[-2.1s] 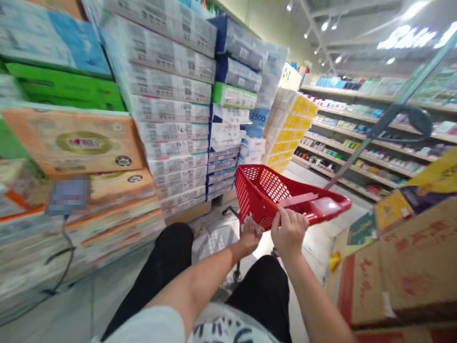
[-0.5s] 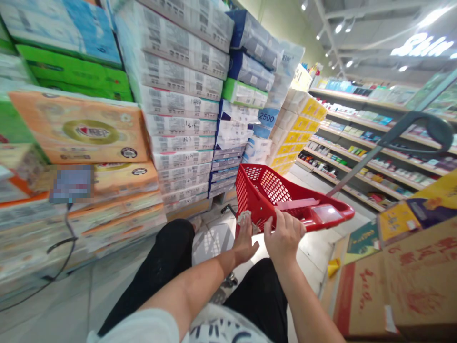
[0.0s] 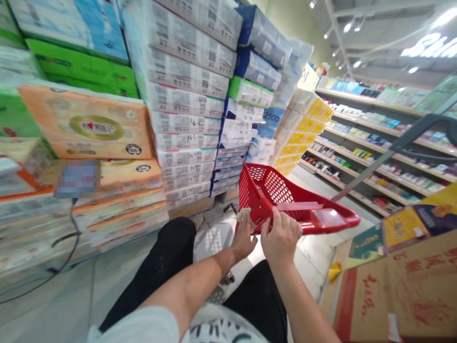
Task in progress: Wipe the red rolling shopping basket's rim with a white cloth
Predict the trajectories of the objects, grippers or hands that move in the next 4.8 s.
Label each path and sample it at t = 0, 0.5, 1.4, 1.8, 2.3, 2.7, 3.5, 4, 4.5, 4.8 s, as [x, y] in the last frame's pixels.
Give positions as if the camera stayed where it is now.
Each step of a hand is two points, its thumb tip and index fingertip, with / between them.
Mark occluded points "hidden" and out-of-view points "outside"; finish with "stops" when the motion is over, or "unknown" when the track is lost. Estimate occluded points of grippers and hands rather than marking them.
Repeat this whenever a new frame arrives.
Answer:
red rolling shopping basket: [287, 199] [288, 201] [302, 206] [300, 205] [306, 215] [304, 211] [303, 207] [303, 206] stops
white cloth: hidden [248, 206] [278, 202] [287, 214] [274, 216] [269, 222] [268, 220] [269, 219] [269, 219] [269, 225]
right hand: [271, 218]/[273, 208] [276, 221]/[274, 210] [287, 226]/[288, 213] [290, 224]/[294, 217] [269, 221]/[277, 211] [272, 221]/[277, 210] [274, 221]/[279, 209] [284, 223]/[280, 210] [282, 216]/[278, 207] [283, 221]/[281, 211]

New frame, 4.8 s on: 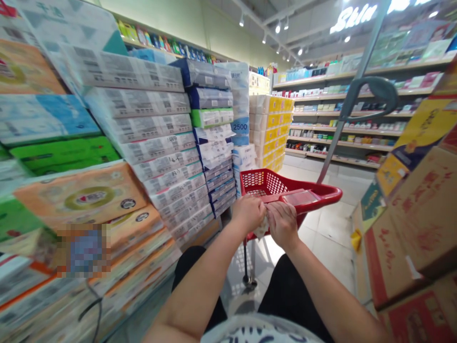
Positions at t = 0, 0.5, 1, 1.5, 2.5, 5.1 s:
red rolling shopping basket: [280, 194] [277, 194] [276, 194] [269, 198] [263, 200] [270, 203]
white cloth: [263, 223] [269, 217] hidden hidden hidden [266, 204]
left hand: [263, 206]/[260, 212] [266, 204]/[262, 207] [266, 208]/[263, 206] [256, 205]/[253, 206] [249, 207]/[246, 209] unknown
right hand: [272, 214]/[267, 206] [284, 210]/[280, 200] [294, 201]/[290, 192] [281, 204]/[278, 196] [266, 210]/[267, 200] [264, 200]/[266, 199]

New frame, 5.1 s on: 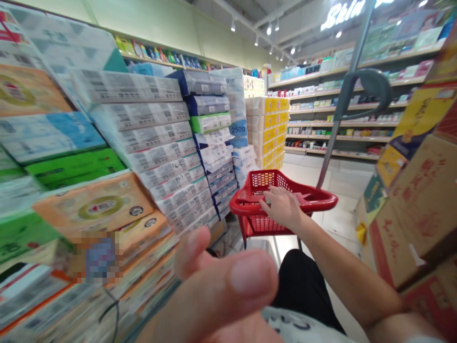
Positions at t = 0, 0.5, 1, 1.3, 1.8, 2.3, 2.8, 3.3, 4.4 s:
white cloth: [267, 201] [269, 198] [264, 194] [261, 191] [257, 190] [254, 189] [253, 189] [255, 192] [258, 196]

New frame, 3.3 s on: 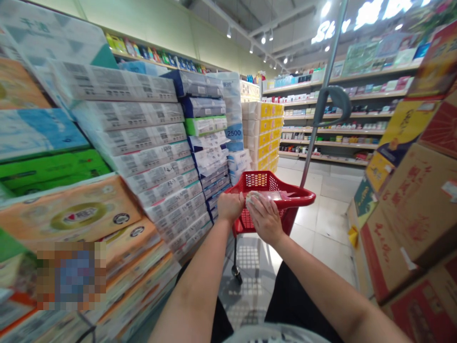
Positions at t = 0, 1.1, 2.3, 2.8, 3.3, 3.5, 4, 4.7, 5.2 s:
white cloth: [253, 198] [257, 202] [260, 206] [260, 208] [254, 208] [250, 203] [255, 205] [246, 197] [248, 201]
left hand: [243, 195]/[239, 201] [240, 195]/[236, 203] [237, 196]/[233, 204] [235, 196]/[231, 204] [234, 197]/[230, 204] [233, 197]/[229, 204] [233, 196]/[230, 204] [235, 204]/[237, 201] [236, 205]/[237, 207]
right hand: [255, 216]/[248, 205] [257, 204]/[254, 199] [263, 204]/[260, 194] [263, 203]/[260, 194] [250, 193]/[256, 197] [251, 200]/[251, 196] [250, 217]/[244, 206] [243, 212]/[239, 202] [244, 217]/[238, 205]

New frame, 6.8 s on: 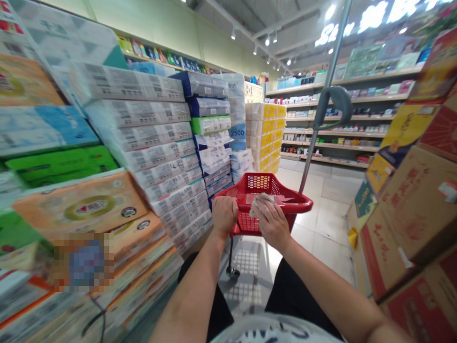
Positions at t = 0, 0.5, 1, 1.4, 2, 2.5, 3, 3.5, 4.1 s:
white cloth: [259, 204] [266, 212] [280, 217] [280, 220] [291, 223] [295, 221] [303, 219] [303, 216] [283, 223]
right hand: [260, 216]/[252, 204] [270, 213]/[265, 201] [273, 196]/[280, 201] [281, 207]/[280, 202] [295, 207]/[295, 201] [307, 209]/[306, 199] [312, 204]/[310, 198] [311, 202]/[311, 195] [286, 210]/[280, 199]

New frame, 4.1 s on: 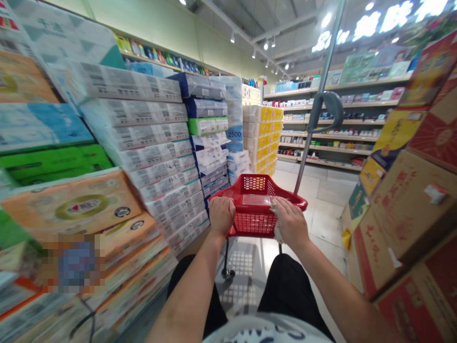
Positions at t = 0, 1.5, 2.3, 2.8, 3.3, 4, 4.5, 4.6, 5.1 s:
white cloth: [277, 223] [250, 206] [250, 206] [247, 211] [248, 213] [240, 204] [247, 198] [246, 197] [240, 210]
right hand: [280, 211]/[274, 200] [247, 196]/[249, 202] [246, 184]/[248, 178] [240, 194]/[240, 194] [240, 200]/[240, 200] [239, 195]/[242, 197] [241, 217]/[235, 205] [240, 214]/[235, 201] [239, 189]/[243, 194]

